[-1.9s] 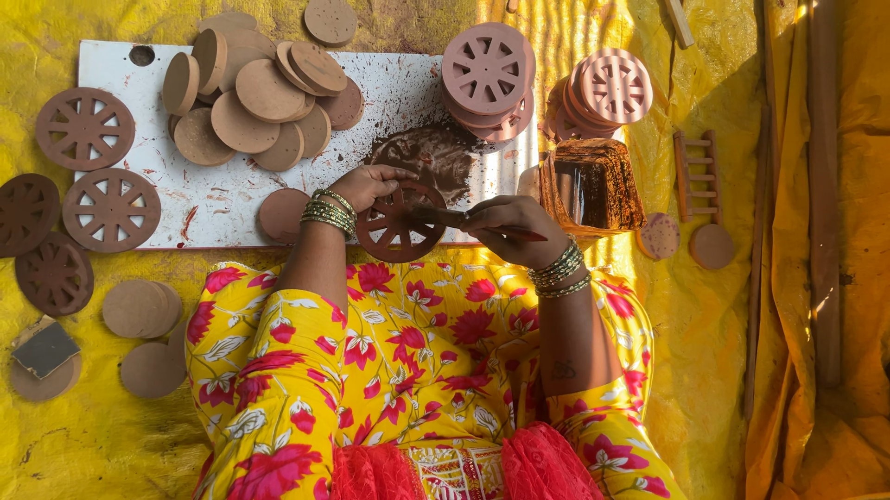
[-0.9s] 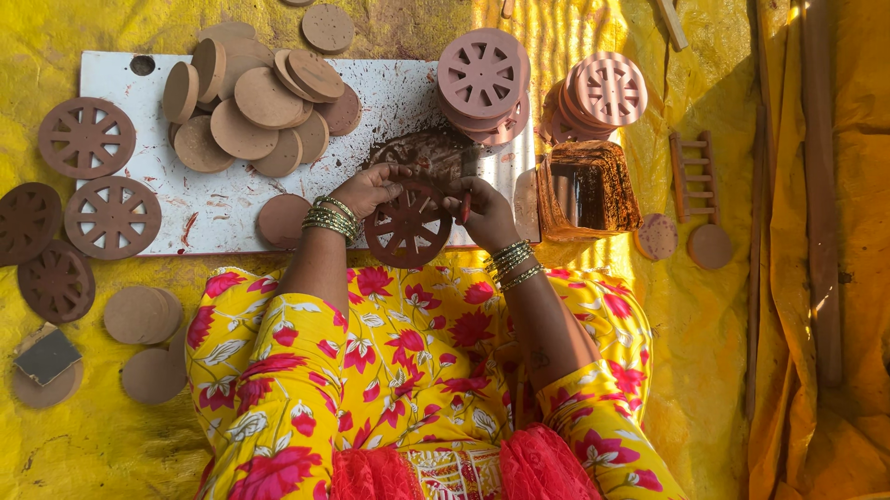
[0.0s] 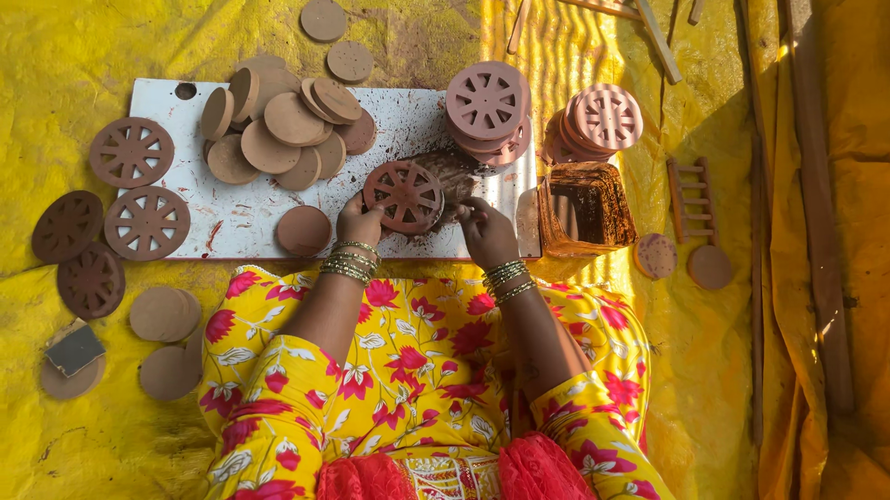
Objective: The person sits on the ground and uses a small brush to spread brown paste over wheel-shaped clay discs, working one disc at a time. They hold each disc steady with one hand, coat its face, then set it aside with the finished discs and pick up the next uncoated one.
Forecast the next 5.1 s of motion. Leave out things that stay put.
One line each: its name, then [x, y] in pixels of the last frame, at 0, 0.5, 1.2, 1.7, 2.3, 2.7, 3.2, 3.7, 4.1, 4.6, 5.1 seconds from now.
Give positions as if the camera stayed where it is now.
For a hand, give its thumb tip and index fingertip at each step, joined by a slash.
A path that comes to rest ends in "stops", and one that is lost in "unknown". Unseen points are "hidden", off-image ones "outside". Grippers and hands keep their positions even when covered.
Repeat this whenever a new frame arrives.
brown spoked wheel disc: [403, 197] [405, 216] [408, 217] [408, 215] [410, 216] [411, 216] stops
red-handled paintbrush: [464, 212] [451, 238] [445, 239] [447, 233] [454, 237] [450, 237] [436, 240] [434, 242] [434, 243] [435, 235] [450, 228]
right hand: [460, 209]/[464, 204] [461, 246]/[449, 241] [448, 245]/[438, 236] [449, 240]/[439, 230] [455, 240]/[449, 232] [452, 242]/[444, 234] [436, 245]/[432, 237] [434, 245]/[429, 238] [433, 248]/[429, 239] [434, 240]/[431, 233] [452, 231]/[447, 223]

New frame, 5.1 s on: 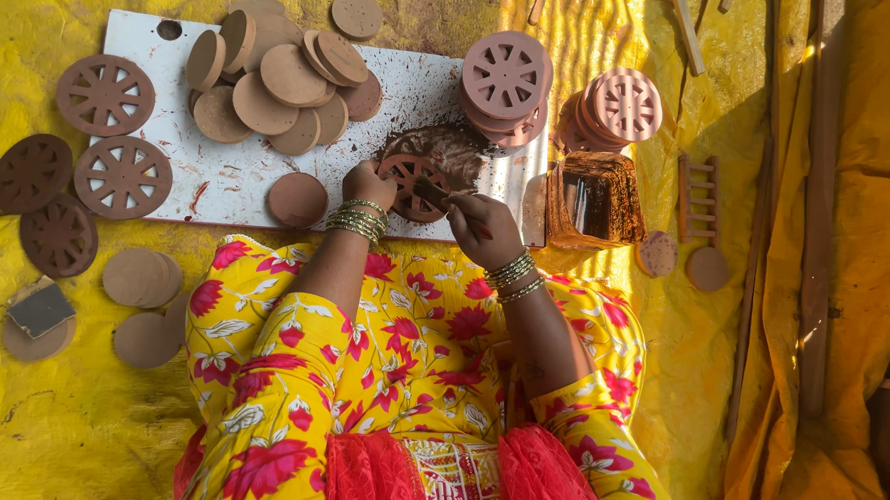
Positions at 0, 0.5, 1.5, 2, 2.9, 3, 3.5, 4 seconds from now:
brown spoked wheel disc: [413, 187] [415, 187] [422, 178] [407, 168] [410, 170] [407, 168] [401, 165] [398, 173]
red-handled paintbrush: [451, 206] [453, 207] [465, 193] [464, 189] [444, 206] [442, 202] [434, 206] [431, 221]
left hand: [392, 179]/[384, 172] [393, 178]/[386, 172] [408, 162]/[407, 160] [402, 154]/[406, 145] [407, 160]/[412, 152] [401, 154]/[406, 147] [403, 146]/[407, 145] [380, 141]/[377, 156]
right hand: [452, 209]/[448, 199] [450, 210]/[446, 202] [469, 198]/[466, 189] [474, 186]/[464, 185] [432, 201]/[433, 192] [436, 204]/[434, 196] [431, 217]/[429, 202] [428, 233]/[422, 221]

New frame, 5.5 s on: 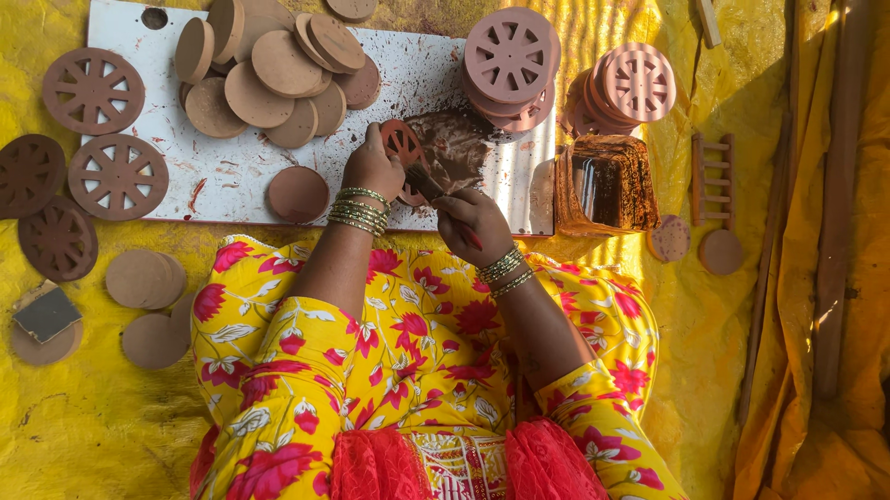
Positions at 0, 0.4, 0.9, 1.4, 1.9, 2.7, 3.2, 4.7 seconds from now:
red-handled paintbrush: [444, 204] [435, 208] [444, 206] [447, 203] [430, 206] [460, 194] [454, 191] [448, 189]
left hand: [393, 157]/[380, 132] [389, 158]/[371, 128] [390, 158]/[372, 135] [394, 157]/[377, 130] [392, 159]/[375, 135] [392, 152]/[374, 141] [378, 162]/[362, 147] [407, 167]/[392, 150]
right hand: [441, 214]/[435, 203] [433, 216]/[426, 205] [439, 214]/[433, 203] [442, 211]/[437, 200] [424, 217]/[419, 204] [457, 203]/[452, 191] [452, 199]/[447, 189] [438, 194]/[438, 184]

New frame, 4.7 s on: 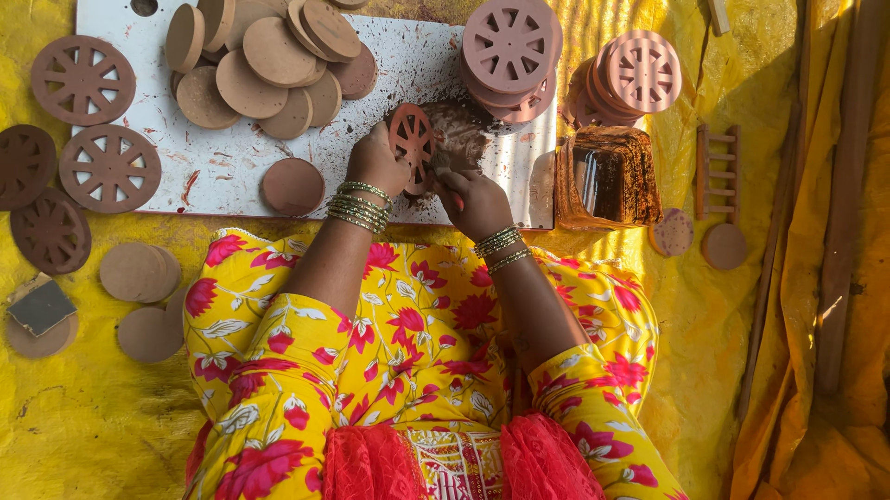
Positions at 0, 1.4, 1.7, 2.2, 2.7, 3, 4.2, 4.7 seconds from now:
brown spoked wheel disc: [410, 147] [410, 141] [413, 120] [419, 129] [415, 131] [412, 132] [402, 128] [430, 156]
red-handled paintbrush: [448, 181] [486, 171] [464, 166] [477, 176] [457, 182] [448, 180] [434, 185] [470, 159]
left hand: [407, 158]/[391, 141] [394, 161]/[402, 132] [398, 131]/[387, 116] [395, 133]/[389, 129] [398, 132]/[388, 144] [393, 133]/[381, 145] [386, 153]/[363, 114] [404, 156]/[393, 128]
right hand: [438, 186]/[438, 176] [476, 167]/[479, 164] [454, 182]/[458, 160] [473, 174]/[468, 163] [458, 185]/[452, 173] [452, 187]/[447, 173] [426, 198]/[427, 173] [489, 152]/[479, 156]

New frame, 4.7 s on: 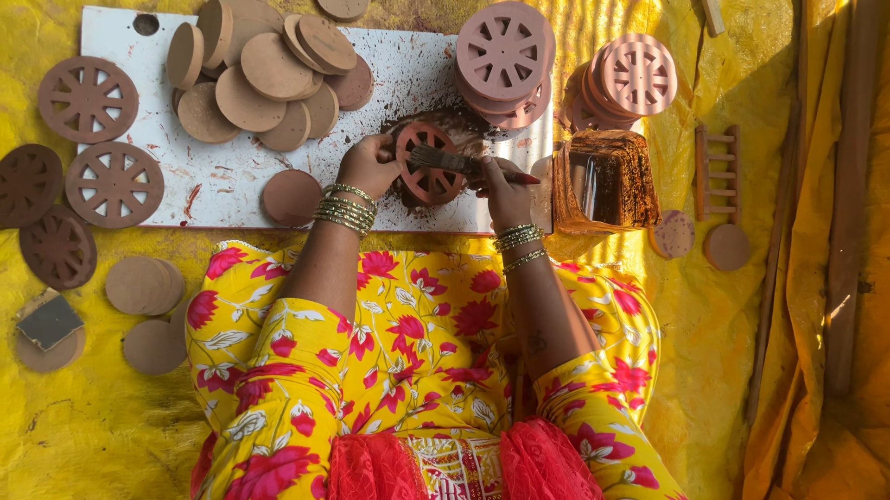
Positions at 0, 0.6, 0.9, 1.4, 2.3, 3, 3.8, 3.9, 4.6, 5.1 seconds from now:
brown spoked wheel disc: [430, 164] [424, 168] [425, 169] [426, 171] [397, 109] [434, 94] [418, 146] [415, 146] [429, 146] [430, 142]
red-handled paintbrush: [470, 165] [481, 159] [440, 178] [496, 158] [473, 163] [538, 154] [480, 159] [478, 165] [473, 175] [459, 185]
left hand: [404, 164]/[393, 137] [400, 157]/[403, 140] [400, 160]/[402, 143] [402, 160]/[404, 146] [375, 109]/[362, 97] [419, 122]/[431, 111] [395, 133]/[388, 124] [392, 136]/[386, 126] [400, 138]/[396, 123] [404, 139]/[396, 126]
right hand: [489, 158]/[479, 162] [485, 155]/[483, 151] [445, 189]/[443, 175] [505, 151]/[499, 154] [466, 177]/[470, 162] [547, 143]/[541, 137] [504, 154]/[487, 151] [496, 159]/[481, 157] [470, 185]/[472, 172] [453, 200]/[453, 183]

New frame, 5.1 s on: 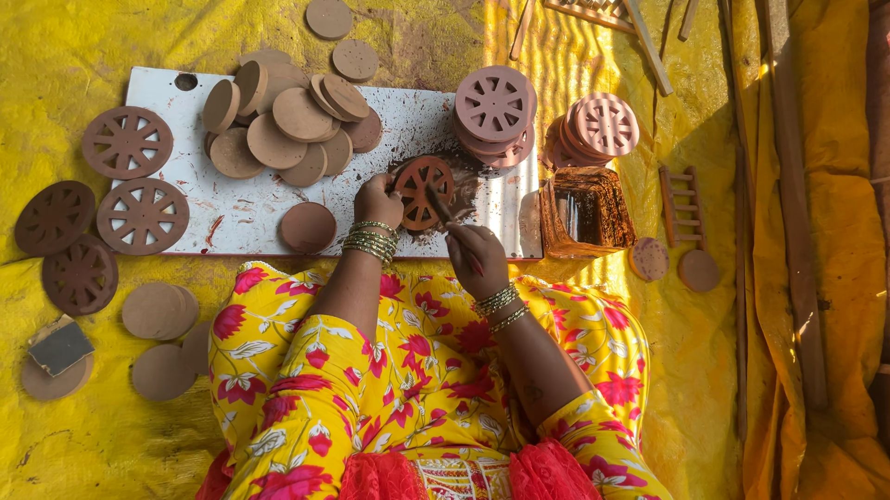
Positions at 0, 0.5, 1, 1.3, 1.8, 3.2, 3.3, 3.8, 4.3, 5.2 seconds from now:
brown spoked wheel disc: [423, 192] [411, 185] [411, 178] [411, 177] [417, 175] [418, 188] [420, 189] [412, 189] [427, 178] [414, 190]
red-handled paintbrush: [452, 226] [419, 243] [445, 229] [436, 228] [440, 229] [450, 231] stops
left hand: [399, 190]/[392, 179] [389, 185]/[382, 175] [388, 186]/[382, 175] [394, 186]/[386, 171] [401, 191]/[395, 162] [406, 202]/[397, 165] [404, 204]/[397, 165] [408, 195]/[395, 152] [418, 185]/[415, 172] [394, 195]/[387, 167]
right hand: [447, 240]/[447, 225] [420, 267]/[415, 248] [431, 254]/[436, 237] [431, 253]/[435, 231] [443, 247]/[439, 233] [452, 243]/[450, 234] [459, 240]/[458, 232] [438, 255]/[438, 238] [446, 246]/[448, 228] [449, 248]/[447, 233]

